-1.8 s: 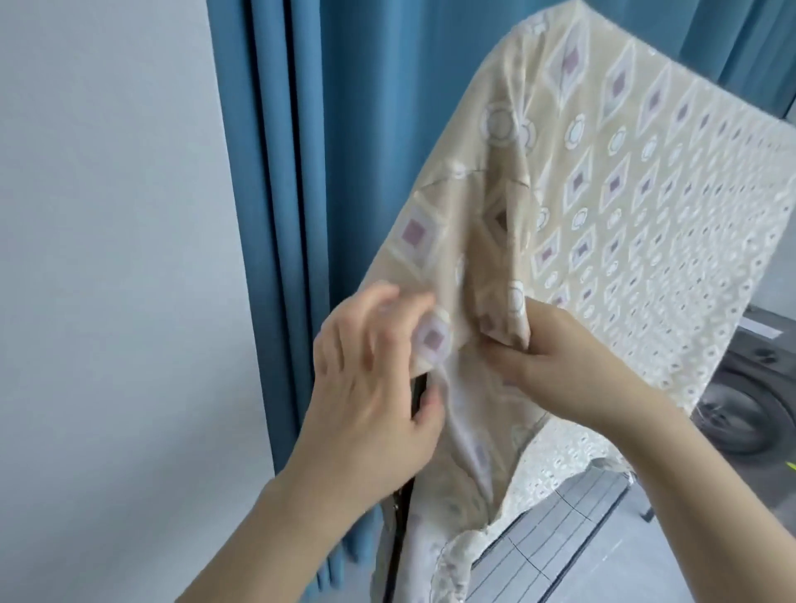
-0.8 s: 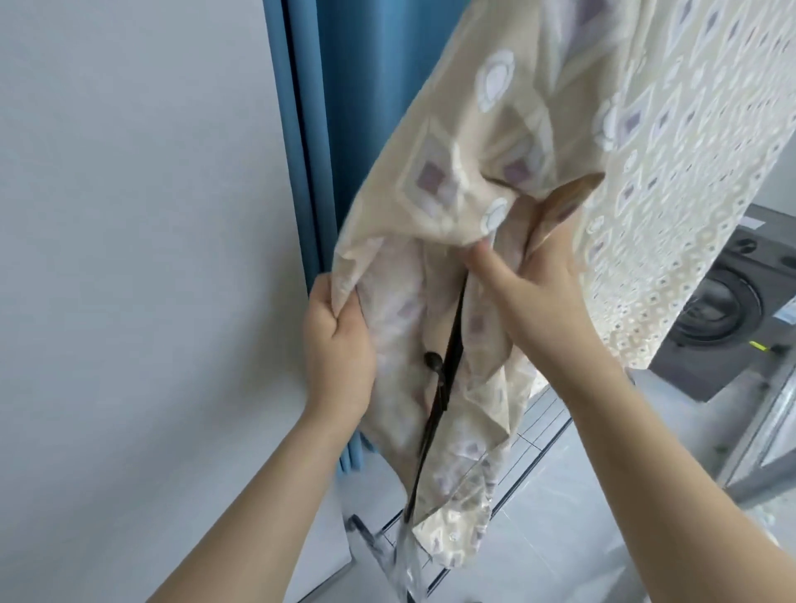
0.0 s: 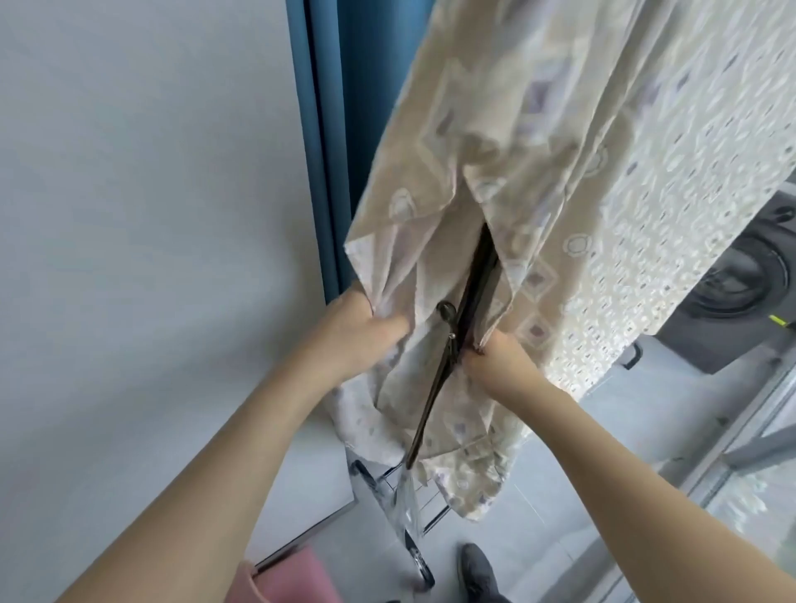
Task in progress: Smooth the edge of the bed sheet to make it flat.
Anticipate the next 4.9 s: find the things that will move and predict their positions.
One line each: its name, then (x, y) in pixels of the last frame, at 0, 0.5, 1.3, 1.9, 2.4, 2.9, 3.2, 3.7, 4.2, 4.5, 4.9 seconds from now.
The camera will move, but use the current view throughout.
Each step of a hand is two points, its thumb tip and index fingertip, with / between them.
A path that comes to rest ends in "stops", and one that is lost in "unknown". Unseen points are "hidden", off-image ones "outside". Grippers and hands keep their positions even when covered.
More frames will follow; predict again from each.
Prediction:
beige patterned bed sheet: (560, 187) (569, 184) (588, 196) (588, 199) (592, 194) (731, 62) outside (712, 48) (663, 69) (674, 70) (684, 55)
left hand: (408, 311)/(407, 315) (389, 319)/(386, 344) (375, 357)/(381, 361) (399, 328)/(388, 351) (398, 318)/(390, 340) (524, 61)/(507, 25) (443, 50)/outside (416, 25)/outside outside outside outside
right hand: (465, 348)/(465, 355) (478, 370)/(486, 379) (478, 361)/(482, 377) (481, 380)/(480, 386) (483, 393)/(483, 398) (572, 231)/(586, 240) (601, 137)/(585, 115) outside outside outside outside

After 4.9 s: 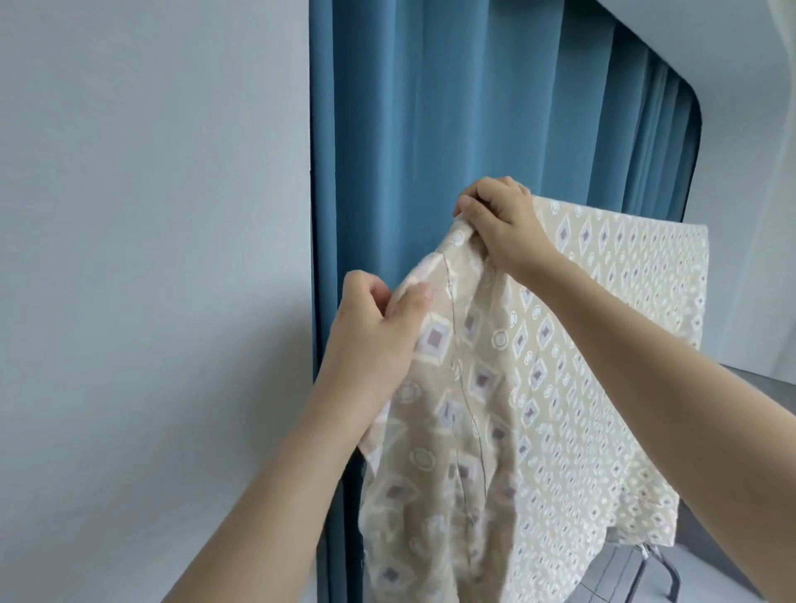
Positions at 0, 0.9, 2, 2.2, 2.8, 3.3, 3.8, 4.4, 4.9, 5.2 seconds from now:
beige patterned bed sheet: (541, 398) (547, 396) (548, 390) (552, 390) (558, 372) (553, 353) (539, 362) (535, 381) (552, 358) (540, 341)
left hand: (420, 284)/(394, 308) (451, 327)/(435, 343) (424, 352)/(396, 379) (413, 344)/(389, 371) (496, 236)/(452, 240) (436, 223)/(441, 219) (415, 279)/(411, 294) (381, 351)/(386, 354) (469, 246)/(440, 270) (399, 221)/(404, 226)
right hand: (469, 199)/(460, 217) (463, 196)/(470, 221) (528, 179)/(514, 207) (516, 172)/(500, 200) (528, 178)/(525, 192) (510, 125)/(501, 141) (440, 181)/(430, 200) (471, 155)/(469, 180) (514, 167)/(537, 207) (536, 175)/(555, 213)

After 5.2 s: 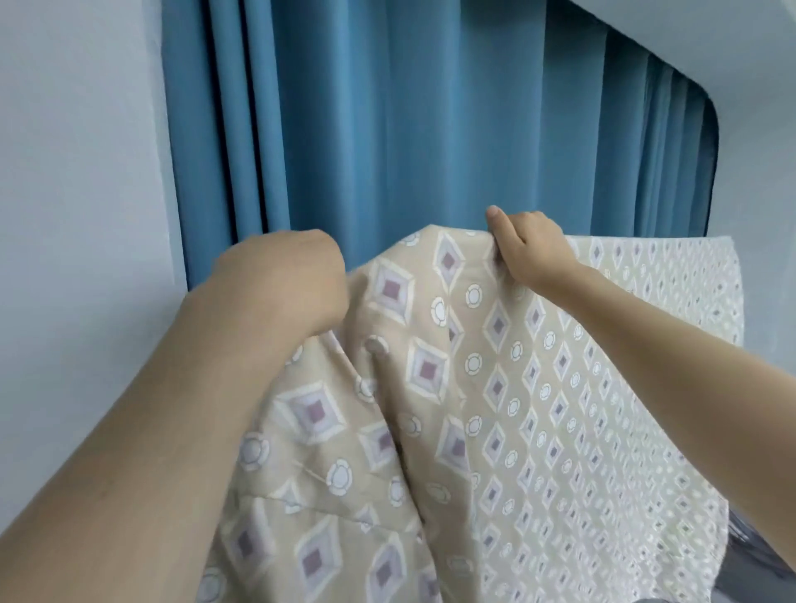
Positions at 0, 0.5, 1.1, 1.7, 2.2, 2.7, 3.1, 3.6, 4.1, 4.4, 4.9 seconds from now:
beige patterned bed sheet: (498, 423) (515, 395) (539, 365) (581, 372) (595, 363) (618, 343) (626, 332) (647, 322) (654, 317) (662, 317) (645, 315)
left hand: (302, 282)/(302, 290) (459, 209)/(410, 247) (551, 228)/(548, 237) (606, 246)/(607, 250) (642, 249)/(627, 228) (660, 243)/(662, 245) (682, 249)/(679, 249) (710, 245)/(709, 247) (718, 245)/(725, 244) (725, 237)/(728, 241) (719, 238)/(724, 236)
right hand: (495, 207)/(520, 250) (545, 212)/(564, 246) (616, 231)/(597, 246) (625, 255)/(626, 242) (677, 258)/(670, 230) (678, 247)/(673, 239) (684, 260)/(680, 240) (709, 250)/(709, 245) (720, 244)/(728, 242) (729, 253)/(722, 237) (732, 266)/(721, 264)

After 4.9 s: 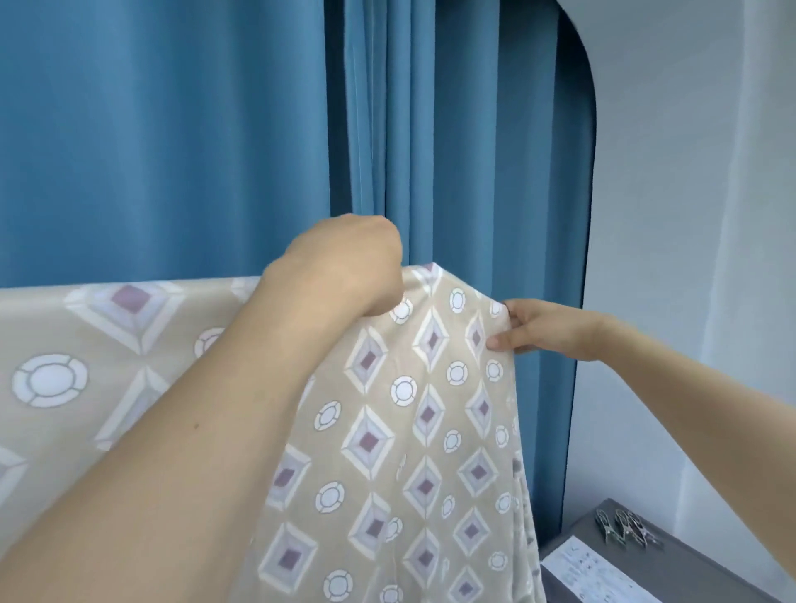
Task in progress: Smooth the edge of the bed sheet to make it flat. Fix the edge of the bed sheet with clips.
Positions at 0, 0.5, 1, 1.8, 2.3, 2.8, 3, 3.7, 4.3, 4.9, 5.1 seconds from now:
beige patterned bed sheet: (330, 448) (390, 460) (333, 419) outside stops
metal clip: (607, 526) (607, 526) (607, 526) (607, 526) (607, 526) (602, 524) (604, 527) (600, 528) (597, 523) (588, 511) (579, 503)
metal clip: (628, 526) (628, 526) (628, 526) (628, 526) (628, 526) (628, 526) (628, 526) (625, 525) (634, 536) (640, 542) (625, 517)
metal clip: (645, 528) (645, 528) (645, 528) (645, 528) (645, 528) (634, 520) (632, 518) (634, 516) (636, 526) (641, 529) (627, 504)
left hand: (361, 274)/(368, 270) (432, 285)/(447, 289) (537, 338)/(522, 299) (645, 447)/(627, 417) (617, 514)/(598, 519) (603, 529)/(596, 530) (608, 531)/(600, 530) (599, 536)/(597, 526) (596, 531)/(591, 527) (593, 511)/(582, 515) (582, 501)/(577, 513)
right hand: (489, 346)/(477, 335) (491, 392)/(472, 381) (515, 427)/(504, 415) (698, 490)/(687, 472) (656, 525)/(661, 516) (625, 514)/(630, 507) (622, 513)/(624, 503) (624, 516)/(628, 506) (633, 536)/(639, 526) (646, 550)/(647, 547) (627, 526)/(631, 521)

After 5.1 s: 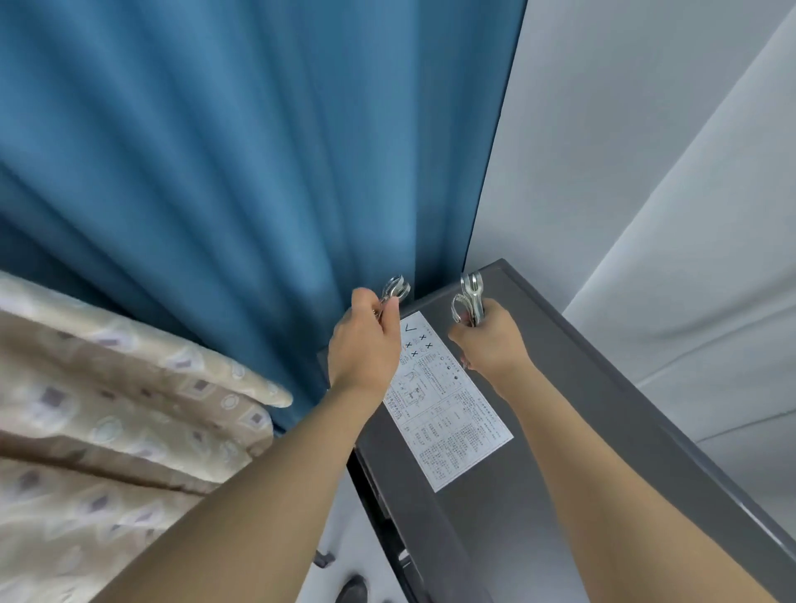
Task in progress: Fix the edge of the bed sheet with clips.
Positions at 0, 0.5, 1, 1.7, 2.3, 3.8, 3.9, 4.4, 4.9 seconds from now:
metal clip: (392, 296) (248, 364) outside hidden hidden hidden hidden hidden hidden
metal clip: (463, 317) (341, 323) (16, 304) hidden hidden hidden hidden hidden hidden
metal clip: (474, 300) (349, 299) outside hidden hidden hidden hidden hidden hidden
left hand: (389, 297)/(379, 313) (235, 392)/(233, 378) outside unknown
right hand: (457, 331)/(466, 325) (328, 347)/(337, 337) outside unknown

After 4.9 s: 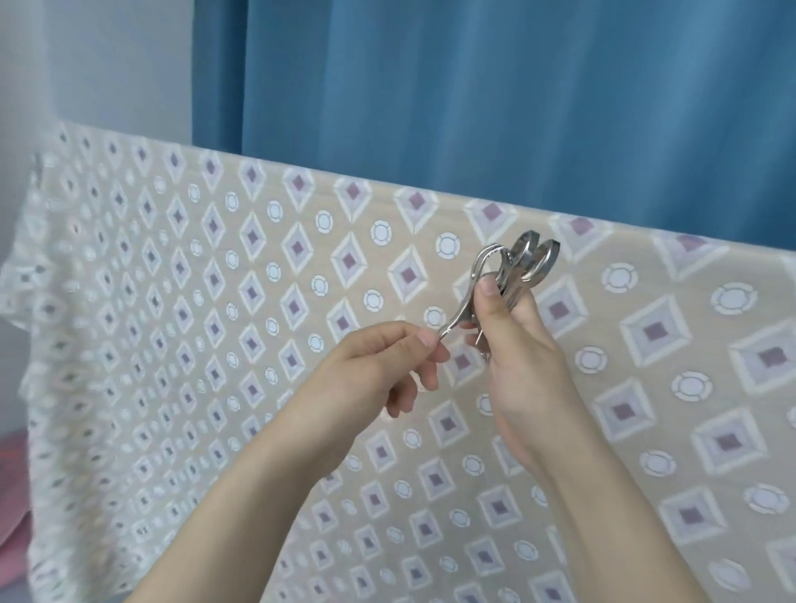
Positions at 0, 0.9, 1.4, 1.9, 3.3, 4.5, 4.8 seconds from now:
metal clip: (479, 286) (249, 252) (142, 215) (109, 184) outside (36, 94) (49, 120)
metal clip: (521, 279) (302, 227) (184, 196) (176, 182) (57, 108) (128, 129) (130, 130)
left hand: (440, 334)/(446, 361) (212, 272)/(183, 280) (116, 208)/(142, 253) (70, 180)/(97, 212) outside (5, 63)/(31, 79) (31, 88)/(47, 103)
right hand: (489, 283)/(459, 270) (266, 234)/(264, 233) (149, 201)/(154, 210) (143, 192)/(148, 191) (49, 74)/(70, 99) (127, 128)/(142, 137) (130, 130)/(144, 139)

